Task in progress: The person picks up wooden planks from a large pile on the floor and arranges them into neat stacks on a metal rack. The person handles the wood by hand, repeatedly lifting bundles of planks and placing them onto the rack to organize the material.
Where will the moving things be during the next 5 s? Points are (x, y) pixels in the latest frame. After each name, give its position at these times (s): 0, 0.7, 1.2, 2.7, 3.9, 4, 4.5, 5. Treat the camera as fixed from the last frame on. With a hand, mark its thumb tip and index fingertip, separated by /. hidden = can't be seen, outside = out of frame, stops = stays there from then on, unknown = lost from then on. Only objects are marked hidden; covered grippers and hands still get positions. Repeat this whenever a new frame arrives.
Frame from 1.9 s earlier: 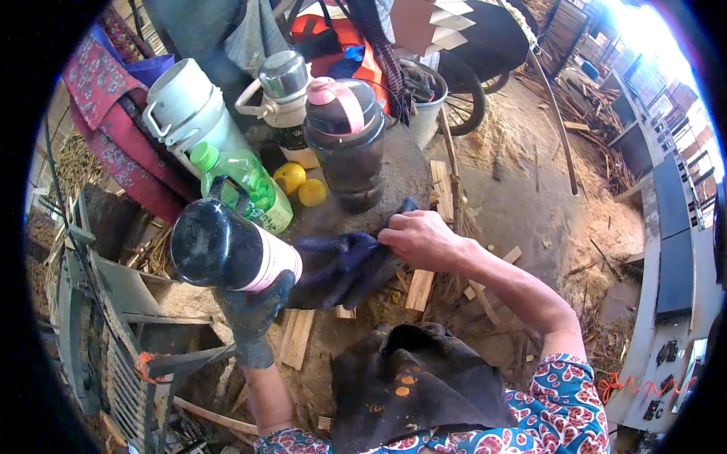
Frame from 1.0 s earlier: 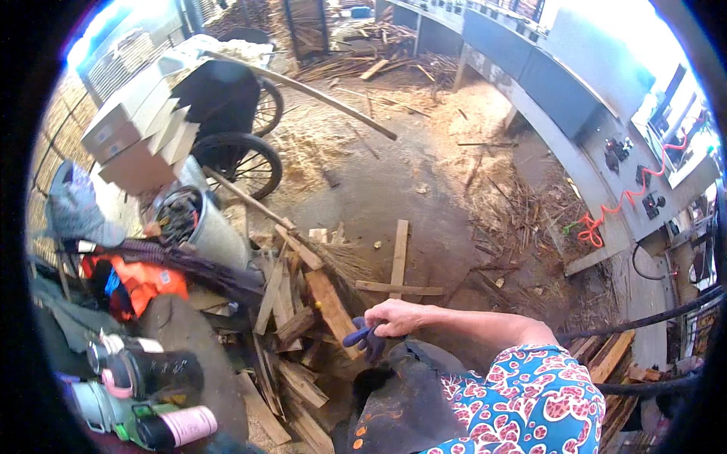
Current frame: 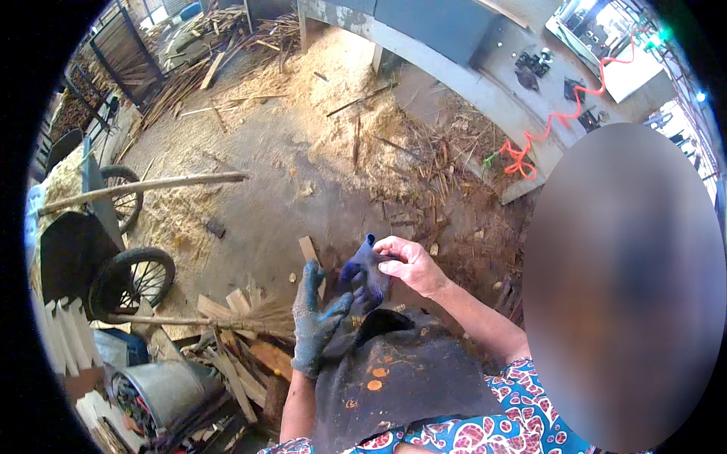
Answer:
blue-purple work glove: (363, 276) (302, 158) (281, 105) (183, 57) (171, 30) (172, 29) (188, 52) (183, 46)
left hand: (346, 295)/(315, 265) (301, 167)/(311, 173) (285, 106)/(285, 113) (194, 54)/(195, 60) (178, 35)/(176, 39) (176, 33)/(175, 36) (187, 40)/(189, 43) (179, 40)/(185, 44)
right hand: (381, 267)/(374, 257) (306, 160)/(305, 162) (290, 90)/(286, 91) (186, 55)/(181, 56) (166, 26)/(164, 30) (167, 27)/(166, 31) (184, 67)/(185, 69) (178, 51)/(179, 54)

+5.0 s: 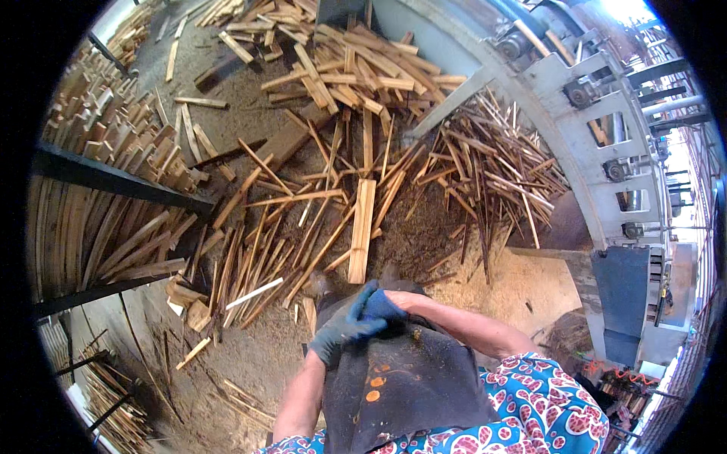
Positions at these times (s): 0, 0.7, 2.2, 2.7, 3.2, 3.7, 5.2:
blue-purple work glove: (383, 305) (339, 325) (301, 198) (244, 87) (223, 28) outside hidden
wide pale wooden plank: (361, 230) (360, 230) (391, 127) outside hidden hidden hidden
left hand: (387, 319)/(380, 291) (346, 327)/(335, 320) (303, 195)/(304, 193) (261, 89)/(267, 79) (242, 18)/(244, 21) outside outside
right hand: (371, 323)/(370, 319) (365, 238)/(376, 232) (405, 156)/(395, 157) outside outside outside outside

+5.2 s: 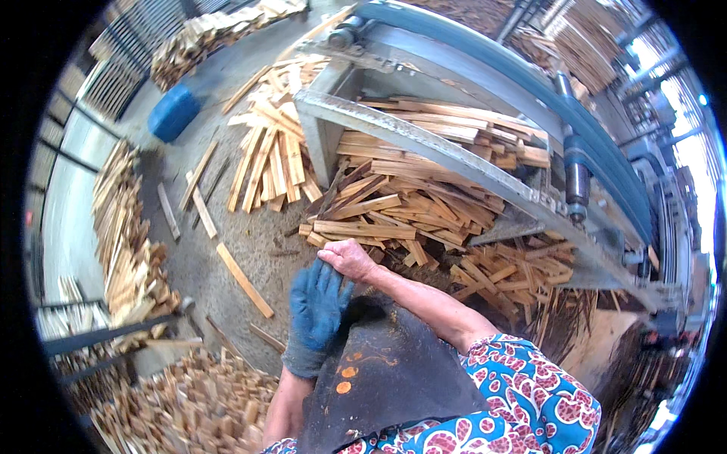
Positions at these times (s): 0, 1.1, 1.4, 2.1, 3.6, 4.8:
left hand: (301, 276)/(324, 258) (272, 274)/(275, 252) (275, 282)/(283, 258) (272, 295)/(281, 263) (312, 259)/(322, 238) (318, 299)/(332, 292)
right hand: (324, 250)/(332, 257) (260, 245)/(265, 249) (286, 231)/(293, 243) (272, 253)/(274, 256) (319, 232)/(316, 233) (421, 233)/(414, 238)

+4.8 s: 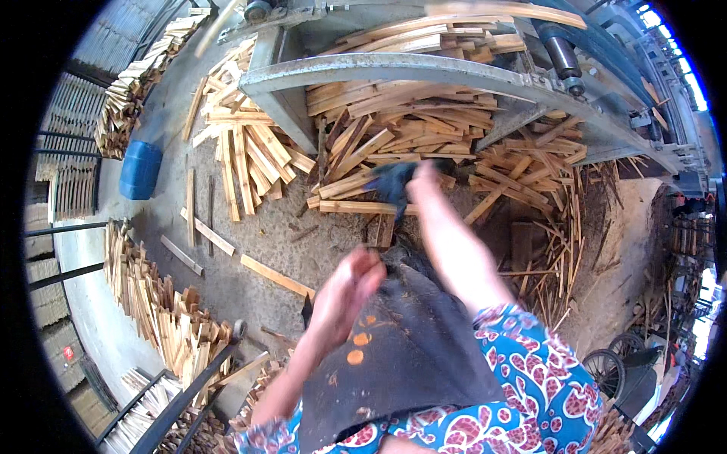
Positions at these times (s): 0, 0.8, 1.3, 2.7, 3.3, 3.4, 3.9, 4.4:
blue-purple work glove: (392, 184) (432, 197) (384, 194) (482, 156) (387, 236) (380, 241) (389, 244) (398, 246)
left hand: (351, 266)/(361, 251) (455, 220)/(458, 208) (388, 200)/(398, 191) (449, 203)/(439, 169) (380, 216)/(389, 206) (374, 225)/(388, 218) (376, 196)/(375, 192) (364, 197)/(362, 200)
right hand: (422, 153)/(417, 160) (538, 133)/(489, 120) (401, 223)/(422, 160) (506, 166)/(498, 154) (415, 234)/(409, 218) (413, 237)/(406, 223) (389, 223)/(389, 220) (446, 162)/(442, 165)

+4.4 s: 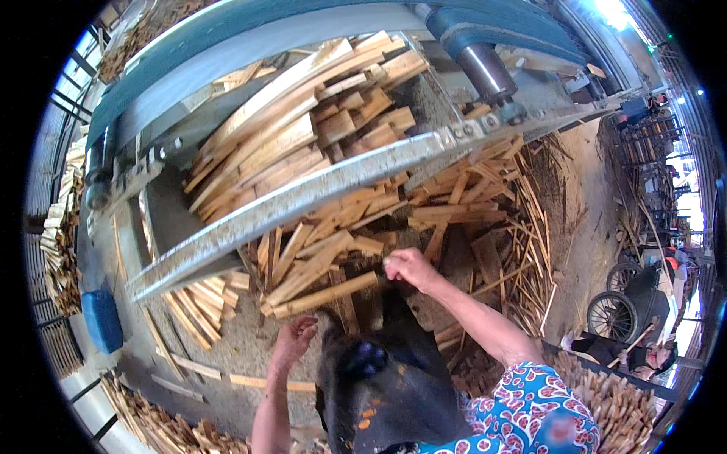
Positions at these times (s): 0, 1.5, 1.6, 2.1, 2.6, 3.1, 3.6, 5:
bundle of light wooden planks: (293, 117) (331, 102) (328, 103) (330, 111) (317, 114) (330, 106) (328, 106) (342, 141)
left hand: (313, 327)/(313, 327) (262, 160)/(255, 142) (266, 160)/(258, 141) (263, 154)/(260, 135) (292, 194)/(283, 174) (271, 128)/(250, 113) (271, 128)/(254, 110) (269, 152)/(263, 148)
right hand: (382, 265)/(378, 266) (392, 92)/(391, 93) (392, 103)/(393, 101) (393, 166)/(401, 148) (407, 162)/(410, 157) (396, 109)/(397, 106) (403, 146)/(408, 139) (444, 97)/(418, 90)

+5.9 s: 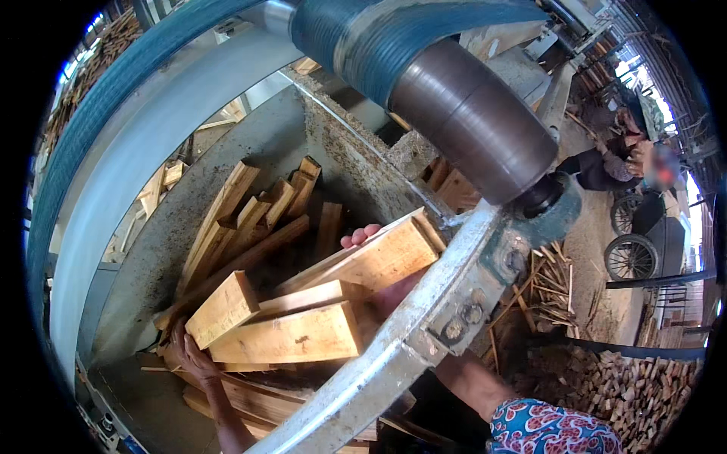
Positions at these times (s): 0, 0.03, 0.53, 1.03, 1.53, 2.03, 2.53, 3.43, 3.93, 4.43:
bundle of light wooden planks: (304, 301) (306, 302) (303, 336) (346, 366) (327, 429) stops
bunch of tan wooden planks: (248, 227) (248, 227) (248, 227) (248, 227) (248, 227) (255, 278) (284, 310) (332, 354) (342, 365) (351, 367)
left hand: (187, 335)/(185, 318) (186, 337)/(184, 320) (217, 360)/(212, 345) (264, 390)/(253, 374) (256, 361)/(240, 347) (258, 350)/(237, 335) (254, 366)/(234, 350) (355, 400)/(333, 385) (379, 405)/(363, 394) (367, 434)/(344, 434)
right hand: (417, 243)/(378, 231) (415, 244)/(374, 231) (451, 297)/(429, 281) (469, 350)/(447, 343) (356, 262)/(353, 242) (375, 275)/(367, 260) (365, 266)/(354, 255) (425, 364)/(428, 360) (443, 356)/(440, 343) (404, 403)/(400, 390)

